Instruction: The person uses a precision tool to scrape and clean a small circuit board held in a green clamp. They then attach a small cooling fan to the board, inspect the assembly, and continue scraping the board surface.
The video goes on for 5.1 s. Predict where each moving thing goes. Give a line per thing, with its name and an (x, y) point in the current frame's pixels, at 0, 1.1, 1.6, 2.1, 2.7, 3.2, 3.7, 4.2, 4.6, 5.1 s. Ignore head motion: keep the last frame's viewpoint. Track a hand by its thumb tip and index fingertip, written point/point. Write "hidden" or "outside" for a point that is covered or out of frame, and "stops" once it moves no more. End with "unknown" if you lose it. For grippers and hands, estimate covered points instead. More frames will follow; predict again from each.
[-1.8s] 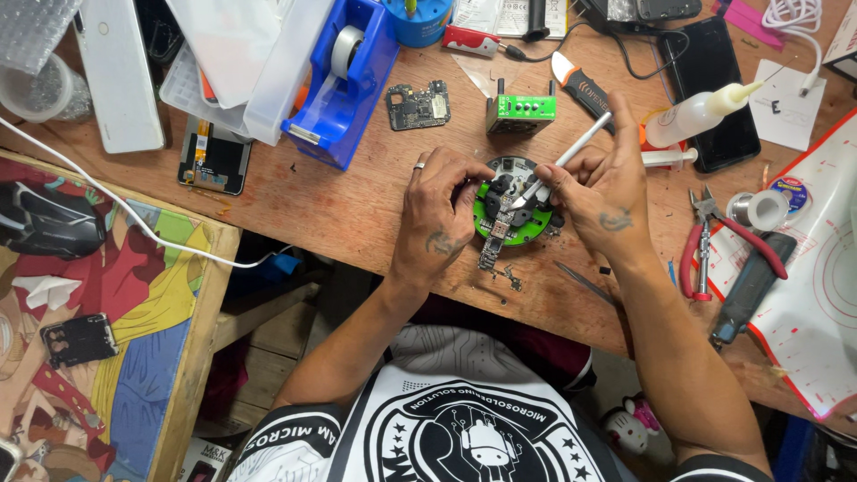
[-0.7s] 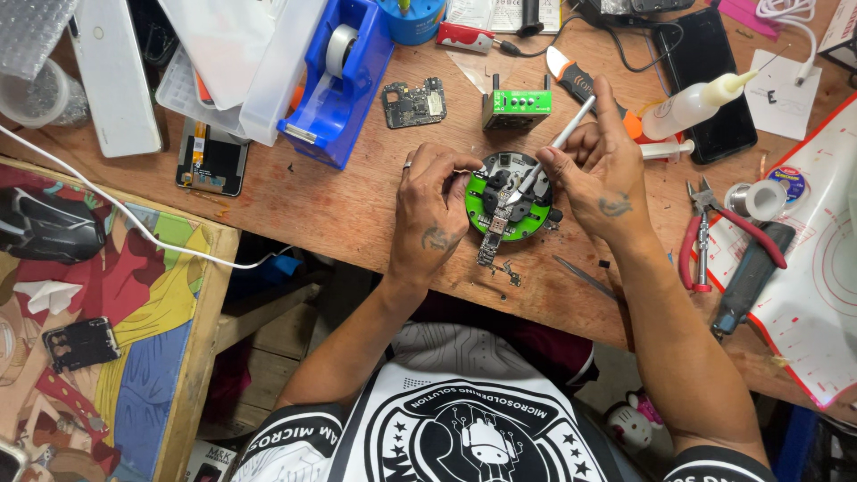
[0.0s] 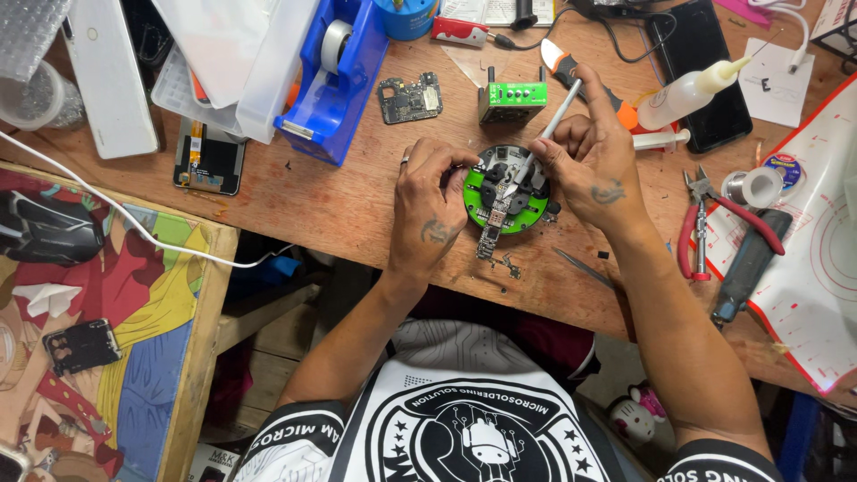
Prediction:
left hand: (467, 170)/(473, 163) (468, 168)/(473, 162) (466, 169)/(471, 163) (463, 169)/(468, 160) (467, 194)/(472, 161) (475, 212)/(472, 158) (475, 213)/(470, 161) (471, 210)/(470, 161) (473, 210)/(468, 161) (472, 221)/(469, 163)
right hand: (533, 145)/(581, 67) (531, 145)/(588, 62) (526, 142)/(575, 70) (529, 145)/(576, 87) (530, 143)/(573, 69) (534, 143)/(576, 87) (532, 144)/(579, 69) (529, 143)/(572, 87) (540, 141)/(581, 89) (538, 143)/(581, 89)

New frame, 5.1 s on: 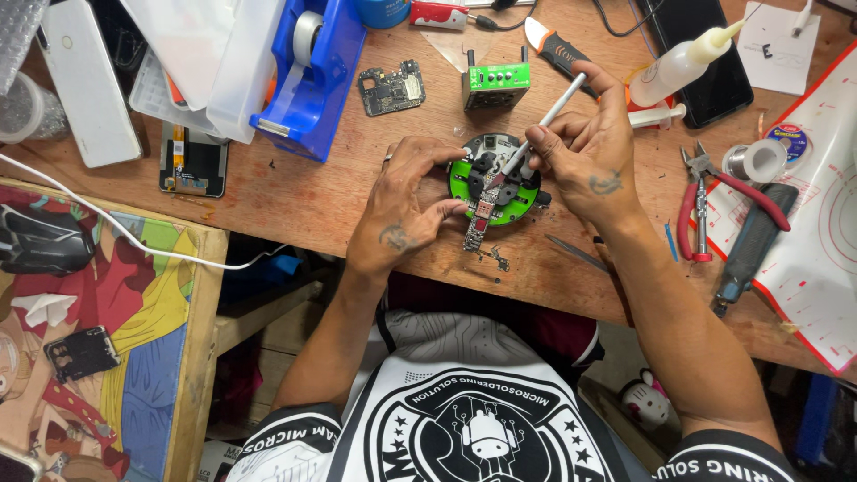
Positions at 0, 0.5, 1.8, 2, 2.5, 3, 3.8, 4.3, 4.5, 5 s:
silver precision knife: (544, 125) (544, 123) (597, 199) stops
red-handled cutting pliers: (707, 182) (707, 182) (707, 182) (707, 182) (713, 175) (675, 212) (532, 220) stops
left hand: (468, 213)/(460, 153) (470, 214)/(462, 150) (445, 169)/(450, 142) (444, 170)/(451, 148) (448, 171)/(457, 151) (449, 171)/(458, 154) (453, 171)/(460, 154) (453, 171)/(460, 154) (454, 172)/(461, 155) (464, 178)/(459, 157)
right hand: (532, 129)/(575, 70) (529, 127)/(574, 67) (611, 189)/(631, 141) (656, 225)/(731, 169) (704, 227)/(758, 185) (736, 223)/(642, 194) (548, 243)/(546, 199) (539, 242)/(538, 209) (540, 249)/(541, 210) (539, 239)/(538, 205)

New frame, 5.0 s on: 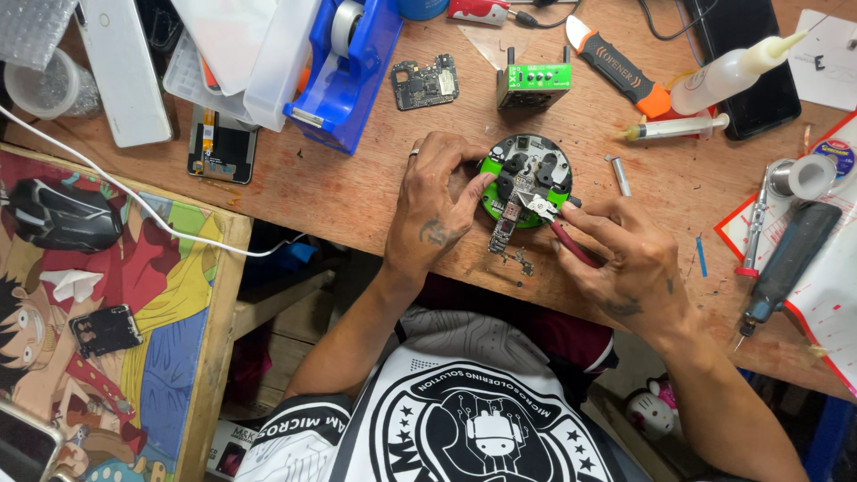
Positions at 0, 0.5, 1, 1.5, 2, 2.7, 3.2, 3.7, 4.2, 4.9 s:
red-handled cutting pliers: (554, 221) (657, 204) (601, 217) (559, 221) (579, 206) (591, 227) (534, 272) (559, 256) (654, 179) (689, 187)
small green and black cooling fan: (533, 84) (533, 84) (533, 84) (533, 84) (533, 84) (533, 84) (533, 84) (533, 84) (536, 73) (554, 169)
left hand: (488, 177)/(485, 155) (487, 175)/(485, 154) (472, 165)/(483, 149) (472, 166)/(483, 149) (472, 167)/(482, 150) (481, 230)/(472, 233) (490, 254)/(475, 246) (465, 185)/(463, 178) (527, 72)/(524, 42) (544, 154)/(544, 128)
right hand: (560, 243)/(562, 208) (656, 231)/(676, 191) (610, 248)/(612, 208) (568, 240)/(560, 209) (578, 217)/(585, 186) (583, 244)/(599, 209) (528, 279)/(535, 252) (550, 269)/(563, 232) (625, 191)/(668, 158) (532, 201)/(569, 132)

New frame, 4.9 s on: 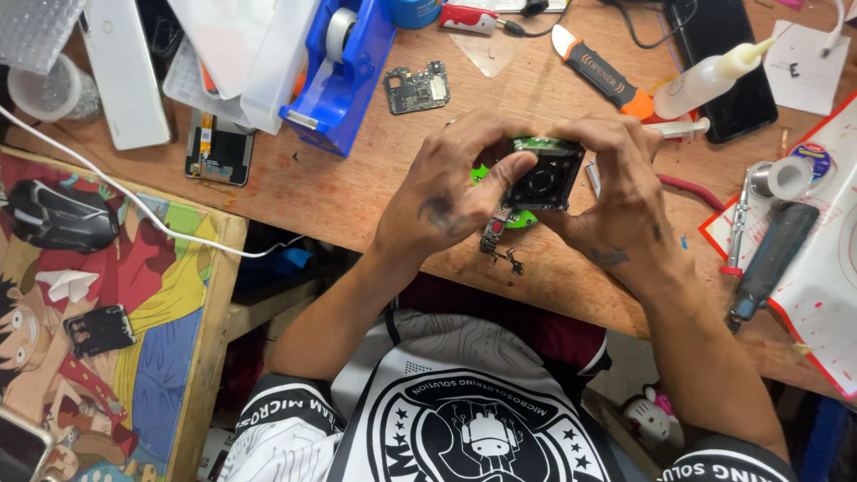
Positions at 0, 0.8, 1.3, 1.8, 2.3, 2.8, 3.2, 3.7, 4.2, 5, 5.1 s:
small green and black cooling fan: (542, 173) (536, 201) (528, 205) (535, 191) (519, 221) (512, 206) (509, 201) (517, 208) (545, 189) (565, 194) (548, 200)
left hand: (534, 159)/(534, 134) (526, 195)/(528, 155) (459, 110)/(462, 115) (461, 129)/(461, 135) (492, 175)/(498, 149) (479, 162)/(490, 150) (455, 154)/(472, 140) (494, 251)/(494, 165) (546, 237)/(524, 151) (552, 252)/(540, 150) (538, 257)/(524, 157)
right hand: (524, 205)/(557, 138) (519, 227)/(544, 166) (510, 239)/(542, 167) (518, 238)/(549, 154) (524, 261)/(521, 179) (508, 250)/(510, 171) (518, 251)/(515, 155) (525, 247)/(526, 168) (516, 236)/(543, 136) (535, 200)/(515, 183) (560, 169)/(545, 154)

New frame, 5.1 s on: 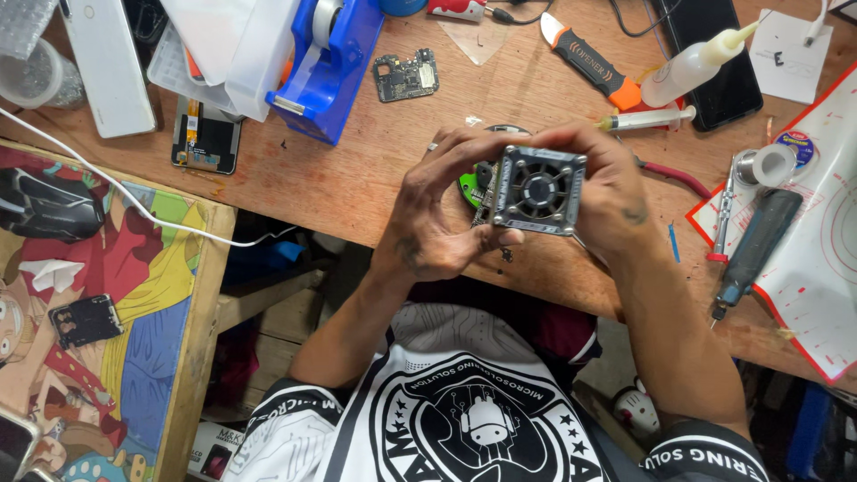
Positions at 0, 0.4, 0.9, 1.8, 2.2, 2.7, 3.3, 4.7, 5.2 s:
small green and black cooling fan: (538, 190) (509, 192) (512, 194) (503, 189) (502, 190) (505, 192) (511, 193) (518, 192) (550, 166)
left hand: (528, 246)/(514, 146) (497, 240)/(497, 149) (508, 240)/(499, 151) (502, 237)/(487, 150) (501, 236)/(487, 150) (504, 238)/(489, 151) (504, 239)/(497, 153) (478, 190)/(483, 159) (480, 196)/(475, 172)
right hand: (551, 159)/(535, 145) (511, 243)/(514, 157) (559, 235)/(553, 220) (541, 259)/(538, 242) (530, 281)/(542, 279) (523, 293)/(520, 282) (554, 237)/(576, 182) (529, 232)/(540, 170) (549, 205)/(584, 154)

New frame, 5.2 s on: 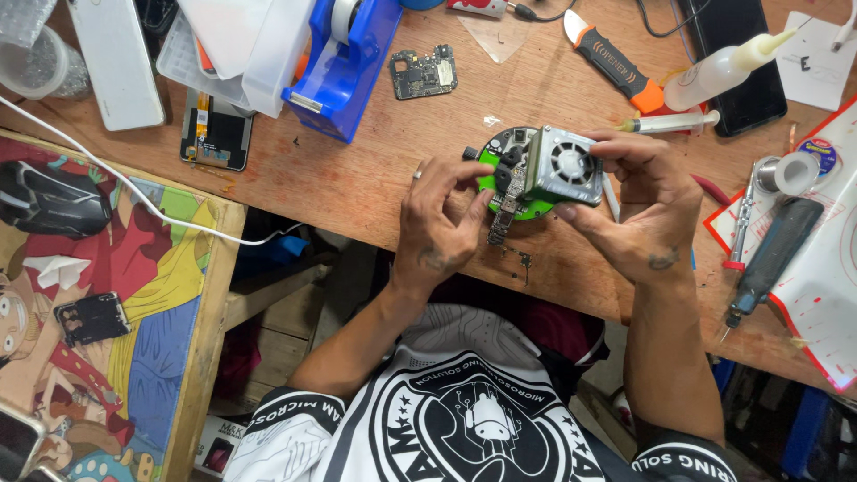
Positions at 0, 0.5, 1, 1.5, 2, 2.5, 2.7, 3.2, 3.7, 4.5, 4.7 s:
small green and black cooling fan: (564, 166) (561, 160) (531, 176) (546, 169) (540, 171) (572, 149) (597, 134) (583, 139) (589, 155) (543, 181) (542, 190)
left hand: (489, 195)/(485, 170) (513, 234)/(496, 204) (512, 232)/(486, 200) (510, 215)/(491, 178) (507, 216)/(492, 180) (474, 154)/(477, 148) (482, 162)/(485, 153) (495, 156)/(494, 145) (480, 123)/(487, 116) (535, 231)/(539, 137) (530, 232)/(537, 146)
right hand: (561, 206)/(599, 154) (564, 192)/(594, 153) (529, 221)/(557, 172) (545, 216)/(578, 162) (540, 218)/(574, 164) (565, 190)/(608, 146) (588, 172)/(630, 139) (576, 175)/(616, 142) (646, 155)/(605, 145) (536, 217)/(571, 158) (537, 221)/(573, 161)

